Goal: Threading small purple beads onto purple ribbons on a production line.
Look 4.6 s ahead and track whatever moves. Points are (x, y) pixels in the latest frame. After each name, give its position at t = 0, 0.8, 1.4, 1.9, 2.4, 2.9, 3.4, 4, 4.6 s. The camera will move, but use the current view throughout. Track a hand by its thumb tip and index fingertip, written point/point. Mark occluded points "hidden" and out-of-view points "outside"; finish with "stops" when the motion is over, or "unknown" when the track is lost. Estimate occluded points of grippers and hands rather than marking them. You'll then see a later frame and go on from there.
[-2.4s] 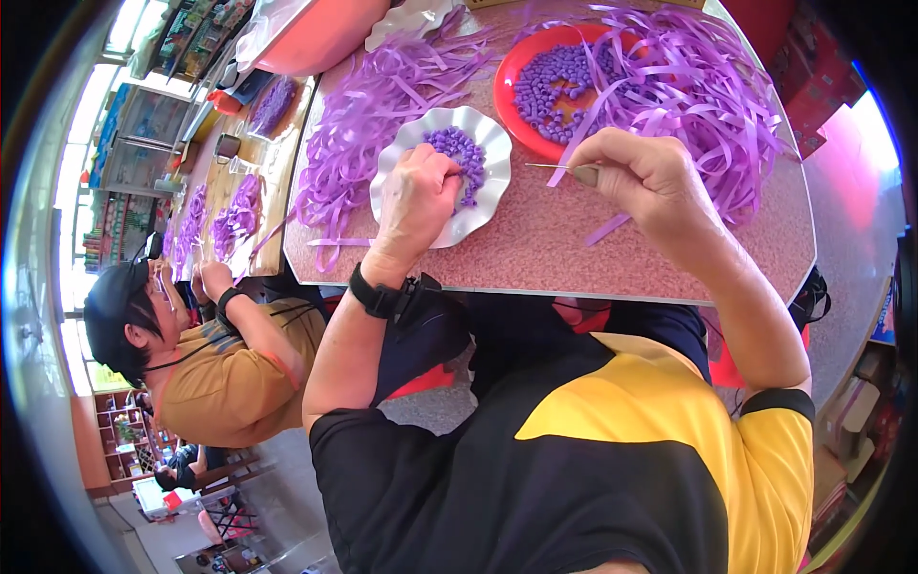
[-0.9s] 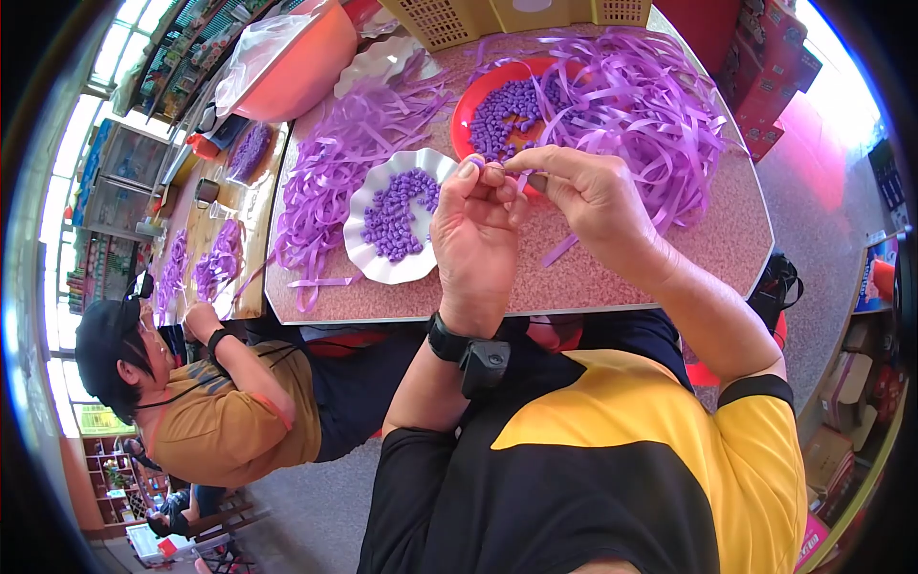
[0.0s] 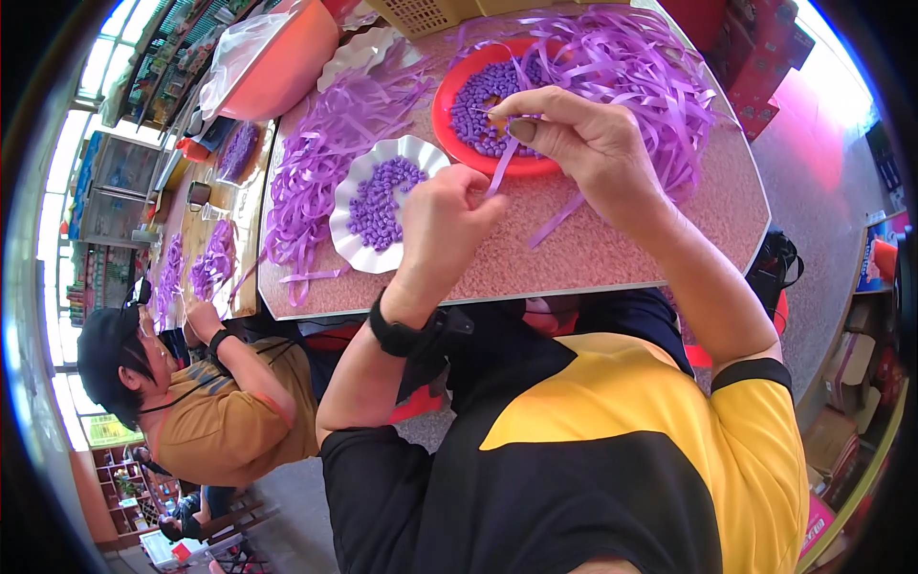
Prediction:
thin metal needle: (491, 115) (500, 116) (506, 117) (493, 151) (498, 172) (508, 165) (508, 173) (496, 175) hidden
purple ribbon: (503, 162) (510, 147) (521, 96) (516, 154) (528, 125) (529, 176) (526, 181) (511, 173) (523, 169)
left hand: (497, 197)/(485, 187) (483, 191)/(504, 175) (495, 167)/(497, 152) (482, 173)/(485, 162) (480, 186)/(487, 174) (484, 185)/(492, 179) (484, 190)/(490, 190) (464, 191)/(469, 194) (510, 190)/(510, 182)
right hand: (525, 123)/(501, 107) (536, 117)/(514, 114) (532, 119)/(517, 118) (544, 142)/(526, 133) (542, 158)/(530, 147) (547, 153)/(536, 143) (555, 164)/(536, 152) (556, 152)/(550, 140) (540, 180)/(537, 171)

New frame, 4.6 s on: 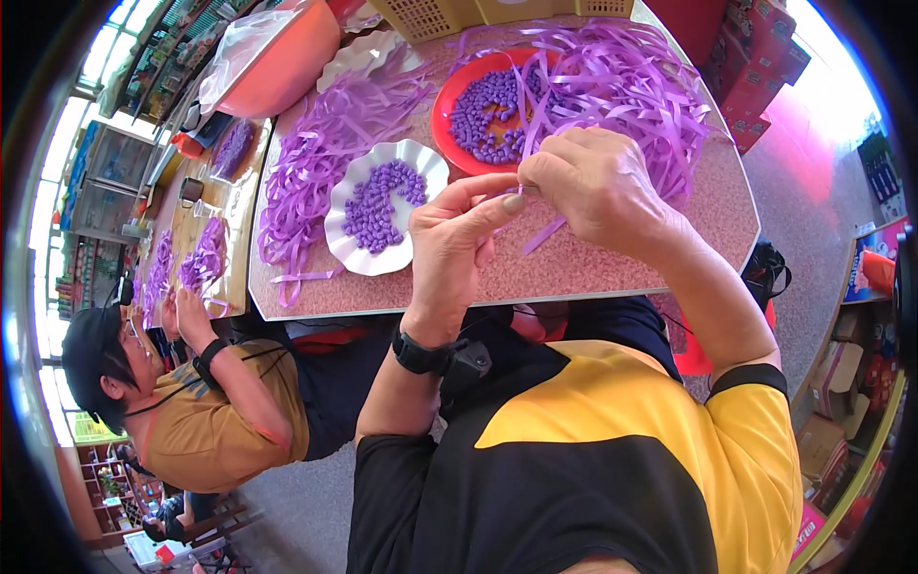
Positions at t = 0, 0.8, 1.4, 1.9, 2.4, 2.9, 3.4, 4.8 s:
thin metal needle: hidden hidden hidden (580, 74) (567, 91) (551, 100) (536, 114) (542, 147)
purple ribbon: (524, 175) (506, 122) (429, 30) hidden hidden hidden hidden hidden
small purple bead: hidden hidden hidden hidden hidden (488, 94) (520, 109) (531, 143)
left hand: (510, 195)/(510, 188) (406, 113)/(419, 119) (297, 2)/(300, 5) (447, 128)/(450, 117) (459, 133)/(463, 124) (480, 100)/(487, 99) (502, 114)/(513, 107) (531, 150)/(524, 139)
right hand: (540, 187)/(538, 177) (651, 86)/(632, 78) (666, 64)/(653, 62) (603, 96)/(594, 85) (592, 105)/(584, 95) (583, 116)/(568, 107) (574, 125)/(550, 110) (576, 145)/(559, 139)

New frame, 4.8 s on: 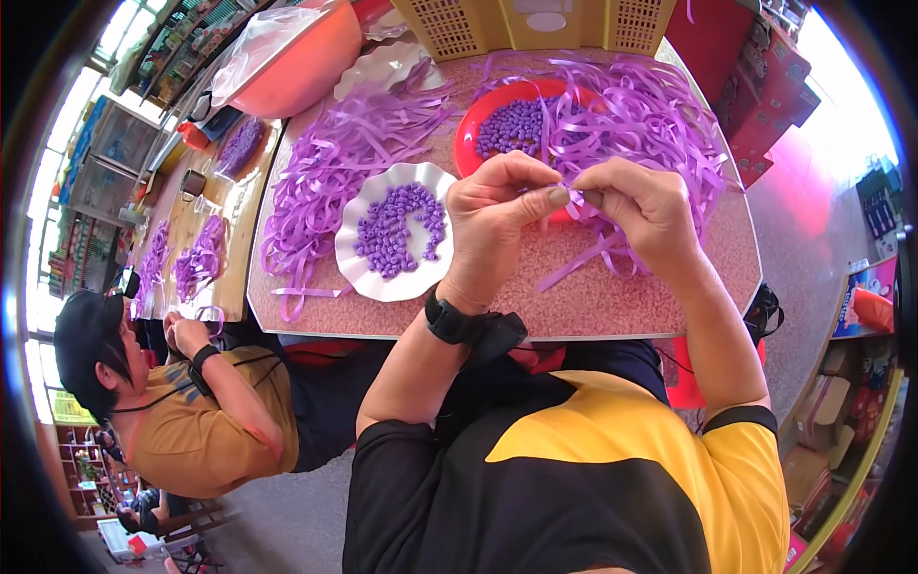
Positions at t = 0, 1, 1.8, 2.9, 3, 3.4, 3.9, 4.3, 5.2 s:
thin metal needle: (569, 189) (576, 197) hidden (569, 182) (570, 183) (567, 183) (564, 185) (564, 177) (556, 177)
small purple bead: (561, 187) (567, 194) (564, 191) (553, 178) (552, 177) (550, 176) (546, 178) (511, 161) (536, 172)
left hand: (560, 193)/(555, 181) (570, 206)/(562, 190) (557, 203)/(557, 184) (554, 186)/(567, 165) (551, 184)/(565, 164) (547, 181)/(558, 162) (535, 178)/(544, 171) (494, 158)/(511, 158) (528, 176)/(538, 167)
right hand: (602, 191)/(586, 184) (590, 201)/(584, 192) (583, 204)/(581, 195) (589, 191)/(582, 182) (588, 192)/(582, 183) (588, 193)/(579, 182) (588, 192)/(581, 182) (593, 185)/(586, 175) (588, 193)/(573, 178)

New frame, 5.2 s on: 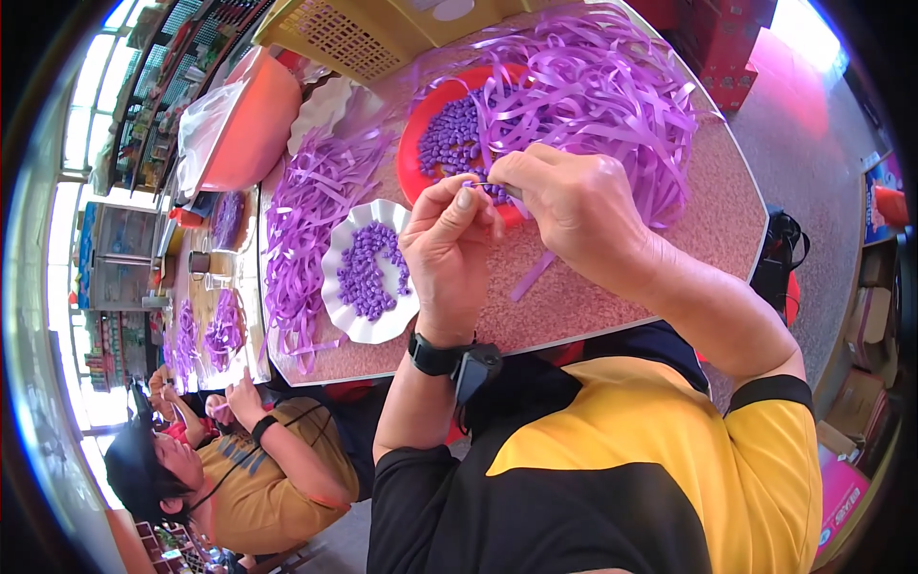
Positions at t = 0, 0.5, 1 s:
left hand: (461, 193)/(469, 179) (494, 203)/(494, 187) (397, 290)/(400, 281)
right hand: (530, 189)/(507, 179) (510, 181)/(494, 168) (525, 185)/(520, 181)

